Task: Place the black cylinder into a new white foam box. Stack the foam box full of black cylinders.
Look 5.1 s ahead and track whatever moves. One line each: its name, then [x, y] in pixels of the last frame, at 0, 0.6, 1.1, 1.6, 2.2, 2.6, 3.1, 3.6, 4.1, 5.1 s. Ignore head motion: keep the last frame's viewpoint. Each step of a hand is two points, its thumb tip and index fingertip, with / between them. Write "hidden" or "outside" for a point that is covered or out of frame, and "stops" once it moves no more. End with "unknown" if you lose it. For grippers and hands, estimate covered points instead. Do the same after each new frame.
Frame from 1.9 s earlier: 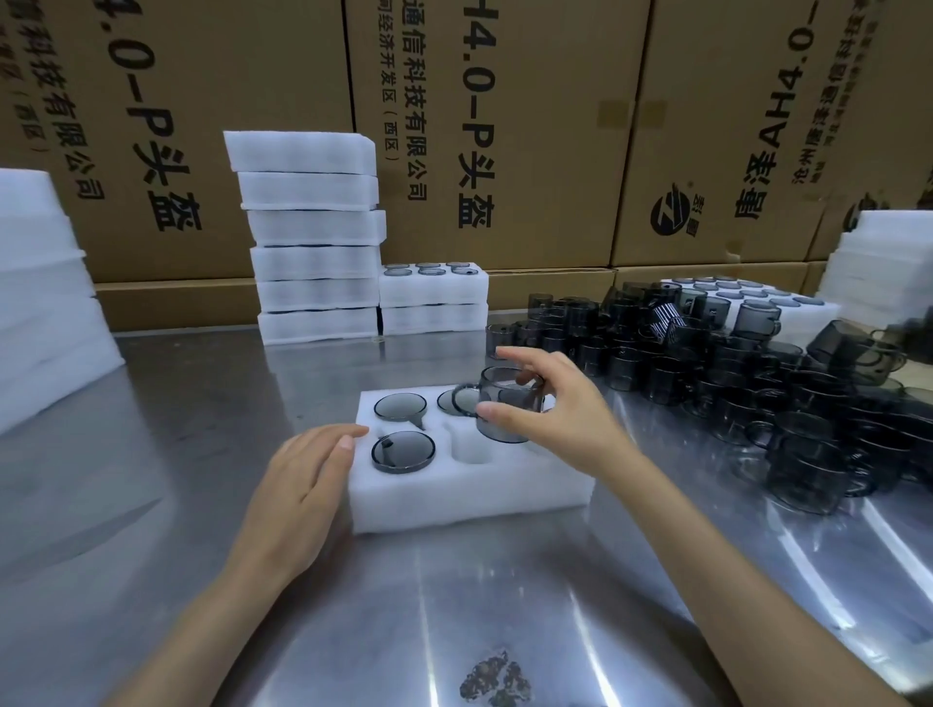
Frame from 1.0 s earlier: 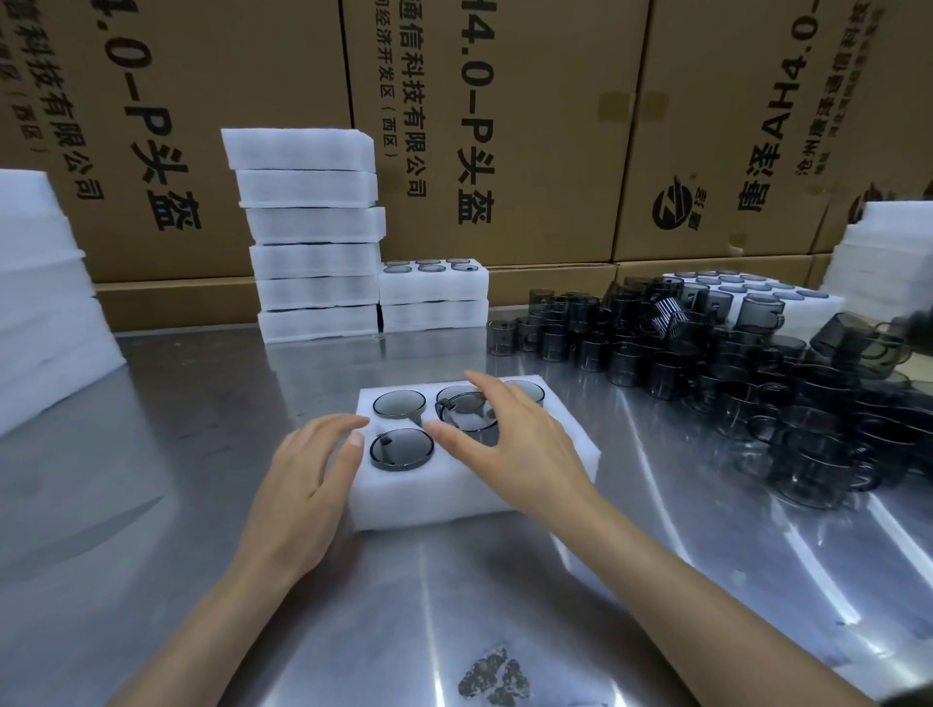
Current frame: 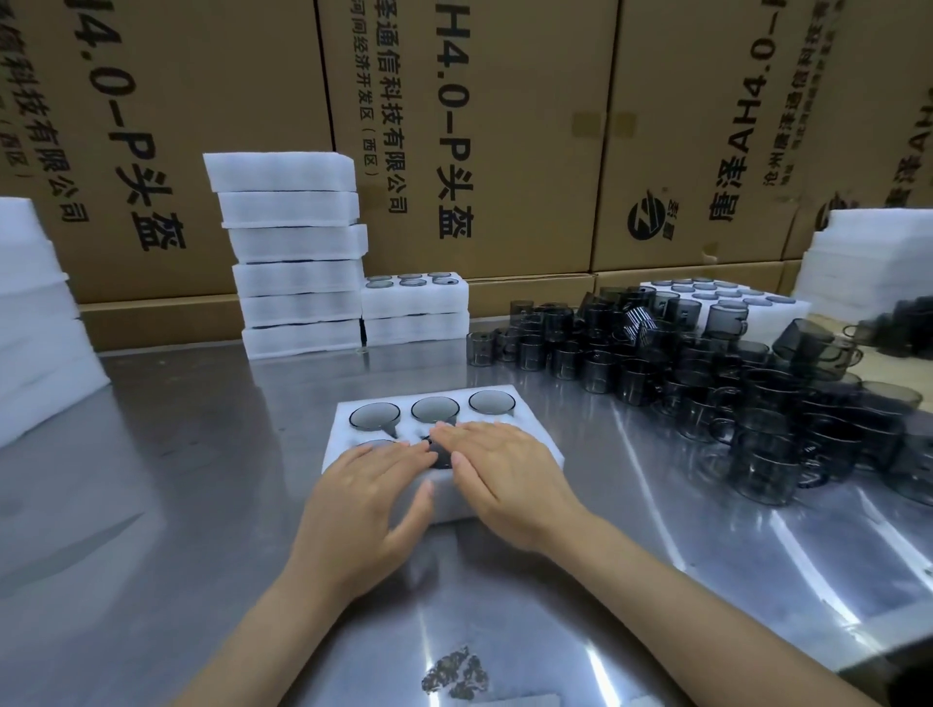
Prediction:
white foam box: [442, 456] [442, 456] [442, 456] [442, 456] [442, 456] [442, 456] [442, 456] [440, 452] [452, 393] hidden
dark glass mug: [440, 450] [445, 449] [445, 449] [445, 449] [445, 449] [445, 449] [445, 449] [442, 446] [452, 393] hidden
dark glass mug: hidden [733, 396] [704, 384] [549, 407] [513, 427] [510, 441] [501, 437] [510, 438] [516, 385] hidden
left hand: [426, 484]/[432, 467] [416, 460]/[438, 452] [417, 465]/[439, 452] [419, 463]/[440, 453] [419, 462]/[438, 454] [449, 481]/[452, 448] [517, 500]/[512, 462] [349, 434]/[316, 416] [374, 404]/[390, 400] unknown
right hand: [453, 450]/[429, 424] [686, 417]/[721, 370] [696, 381]/[705, 352] [528, 386]/[556, 410] [473, 435]/[484, 402] [514, 408]/[503, 373] [509, 443]/[485, 414] [525, 414]/[509, 440] [524, 411]/[525, 378] unknown

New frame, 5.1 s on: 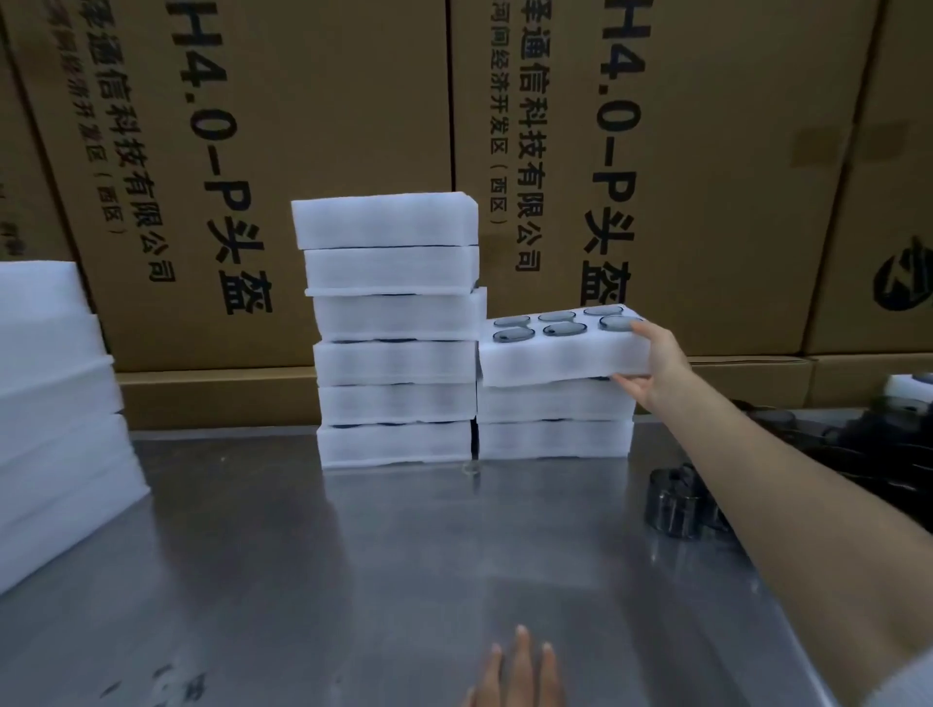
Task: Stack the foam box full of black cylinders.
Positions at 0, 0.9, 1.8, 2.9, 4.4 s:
white foam box: [38, 292] [38, 292] [38, 292] outside outside

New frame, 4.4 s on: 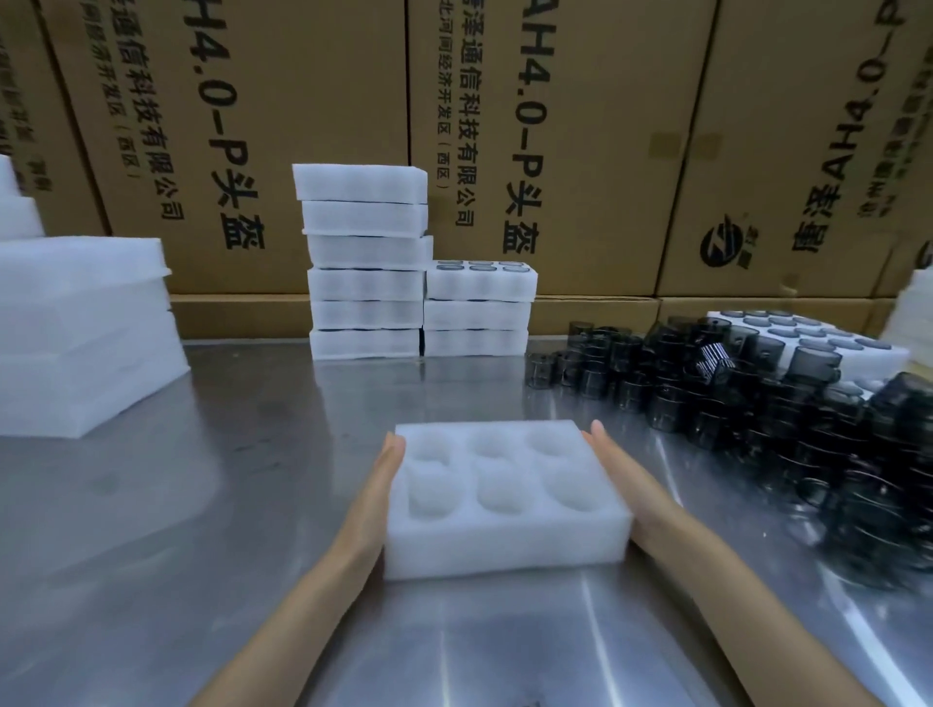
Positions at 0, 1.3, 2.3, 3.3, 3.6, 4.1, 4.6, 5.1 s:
white foam box: [503, 493] [520, 505] stops
dark glass mug: [669, 411] [669, 418] [444, 436] [445, 451] stops
dark glass mug: hidden hidden hidden hidden hidden hidden [715, 378] [620, 359]
left hand: [404, 436]/[428, 438] [398, 434]/[415, 431] [405, 443]/[419, 427] [422, 471]/[442, 436] [420, 465]/[434, 429] stops
right hand: [585, 425]/[545, 445] [660, 410]/[659, 411] [415, 434]/[436, 401] [463, 460]/[444, 431] [601, 387]/[591, 373] [680, 393]/[697, 363] [714, 398]/[727, 379] [613, 346]/[616, 356]

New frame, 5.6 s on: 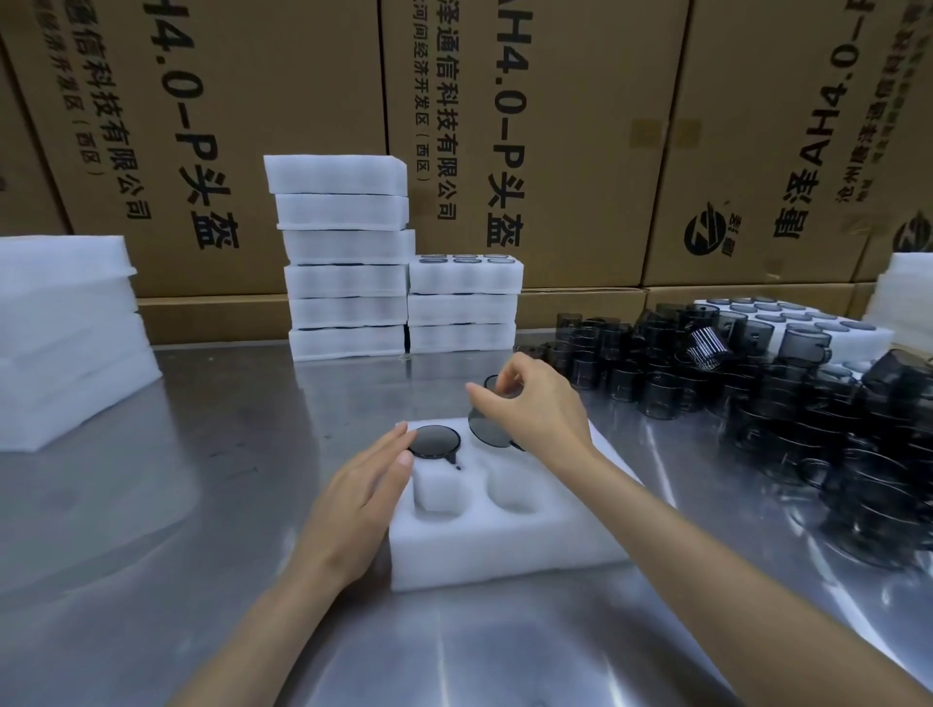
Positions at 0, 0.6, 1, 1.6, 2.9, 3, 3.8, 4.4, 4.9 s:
dark glass mug: [497, 413] [498, 425] [506, 428] [499, 438] [509, 438] stops
dark glass mug: hidden hidden hidden hidden [771, 392] [769, 391] [572, 423] stops
left hand: [406, 456]/[420, 424] [414, 450]/[422, 421] [487, 436]/[494, 380] [480, 466]/[493, 425] [402, 432]/[440, 436] [403, 432]/[440, 436] [396, 439]/[442, 439] [402, 433]/[443, 441] [403, 437]/[445, 440]
right hand: [471, 385]/[501, 394] [457, 397]/[502, 410] [524, 406]/[503, 373] [515, 438]/[497, 419] [749, 399]/[759, 389] [749, 390]/[754, 387] [540, 411]/[548, 392] [546, 419]/[554, 370] [538, 425]/[563, 385]

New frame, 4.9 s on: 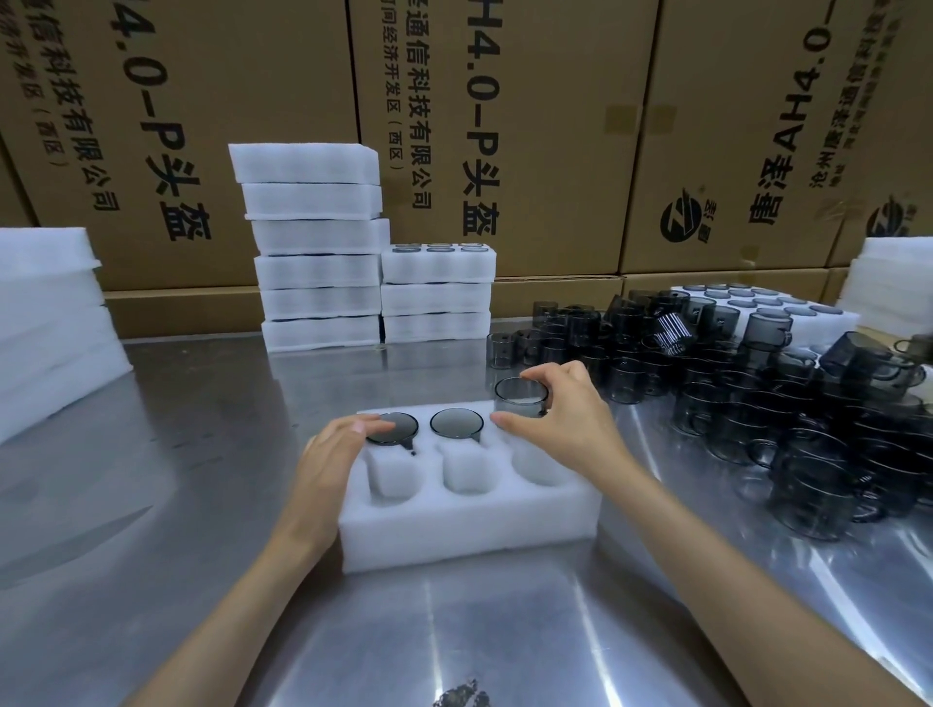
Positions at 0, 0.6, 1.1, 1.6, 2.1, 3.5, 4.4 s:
dark glass mug: hidden hidden [703, 411] [703, 411] [700, 415] [372, 452] [383, 480]
left hand: [354, 423]/[399, 426] [472, 442]/[488, 385] [500, 444]/[518, 419] [507, 436]/[512, 417] [415, 480]/[426, 463] [350, 445]/[371, 423] [339, 459]/[376, 419]
right hand: [493, 411]/[520, 371] [560, 384]/[526, 363] [546, 403]/[524, 405] [604, 401]/[603, 372] [665, 436]/[677, 401] [335, 459]/[352, 409] [410, 456]/[390, 397]

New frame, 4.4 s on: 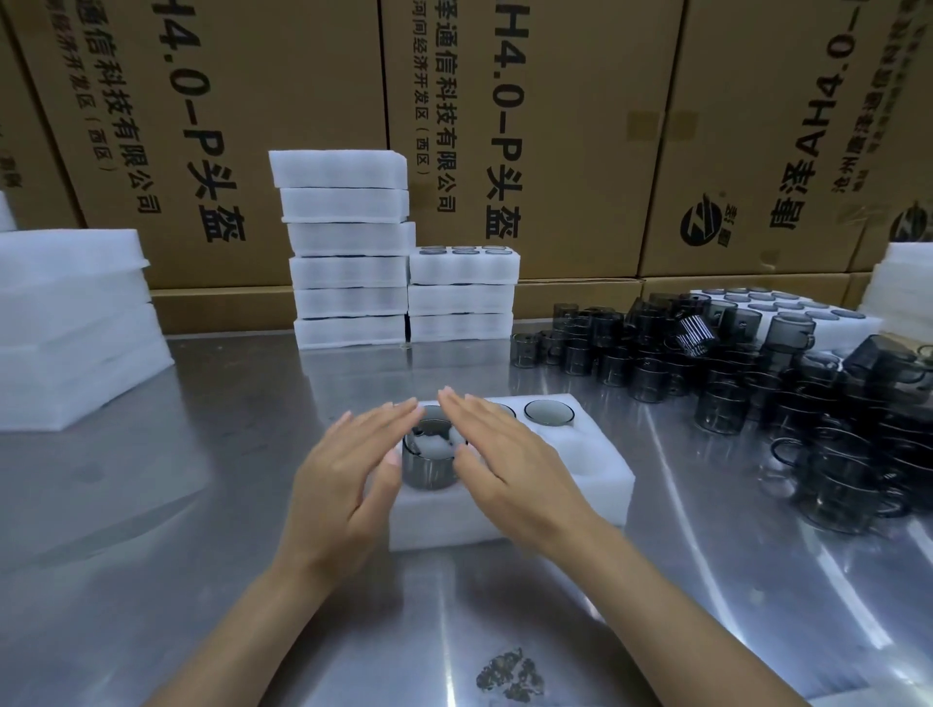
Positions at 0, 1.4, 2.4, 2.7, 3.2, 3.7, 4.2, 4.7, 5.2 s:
dark glass mug: hidden [745, 454] [639, 421] [536, 405] [500, 427] [500, 442] [506, 449] [499, 460] [507, 461]
left hand: [393, 443]/[422, 409] [361, 444]/[396, 431] [365, 440]/[402, 435] [367, 441]/[405, 437] [369, 441]/[407, 438] [378, 440]/[413, 440] [477, 478]/[487, 426] [483, 500]/[488, 470] [442, 468]/[465, 439]
right hand: [454, 443]/[434, 388] [692, 439]/[747, 426] [645, 408]/[651, 387] [527, 399]/[528, 360] [477, 445]/[474, 418] [469, 438]/[480, 441] [530, 433]/[506, 388] [505, 465]/[487, 429] [717, 438]/[743, 415]

